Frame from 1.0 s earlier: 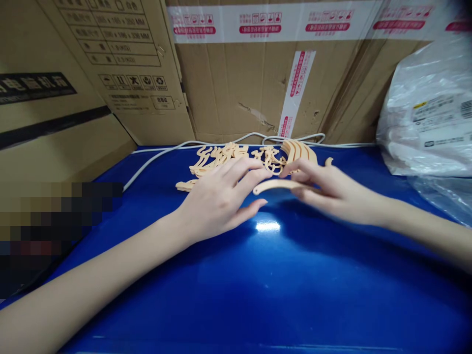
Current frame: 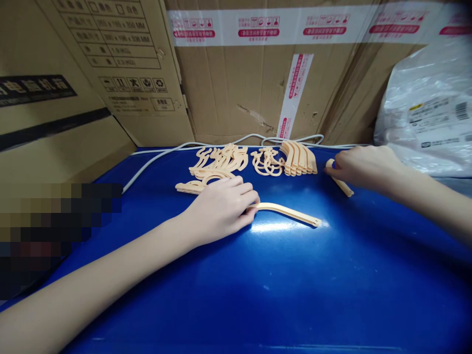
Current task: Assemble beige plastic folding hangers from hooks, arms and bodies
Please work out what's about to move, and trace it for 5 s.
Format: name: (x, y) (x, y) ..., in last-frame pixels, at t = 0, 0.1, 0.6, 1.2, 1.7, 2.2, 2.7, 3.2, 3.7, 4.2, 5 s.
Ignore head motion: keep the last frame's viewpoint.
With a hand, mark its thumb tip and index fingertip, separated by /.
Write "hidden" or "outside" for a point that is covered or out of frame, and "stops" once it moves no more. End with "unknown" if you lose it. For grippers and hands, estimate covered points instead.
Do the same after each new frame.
beige curved hanger arm: (338, 181) (340, 181) (292, 199) (281, 218) (280, 217) (280, 222) stops
beige plastic hanger hook: hidden hidden hidden hidden hidden hidden hidden (269, 170) (278, 199) (283, 202) (283, 202)
beige notched hanger piece: hidden hidden hidden hidden hidden hidden hidden hidden hidden (211, 153) (202, 144)
left hand: (256, 206)/(254, 206) (257, 206)/(254, 207) (256, 183)/(252, 194) (258, 217)/(257, 220) (259, 215)/(258, 210) (255, 223)/(256, 218) (258, 221)/(255, 219) (258, 223)/(254, 219) (258, 224)/(253, 219) (213, 158)/(205, 162) (199, 142)/(186, 149)
right hand: (329, 168)/(344, 175) (329, 172)/(343, 177) (295, 202)/(300, 204) (284, 220)/(286, 220) (279, 217)/(277, 210) (281, 223)/(277, 217) (278, 195)/(276, 190) (274, 173)/(274, 179) (288, 208)/(291, 212) (298, 207)/(300, 212) (302, 206)/(300, 212)

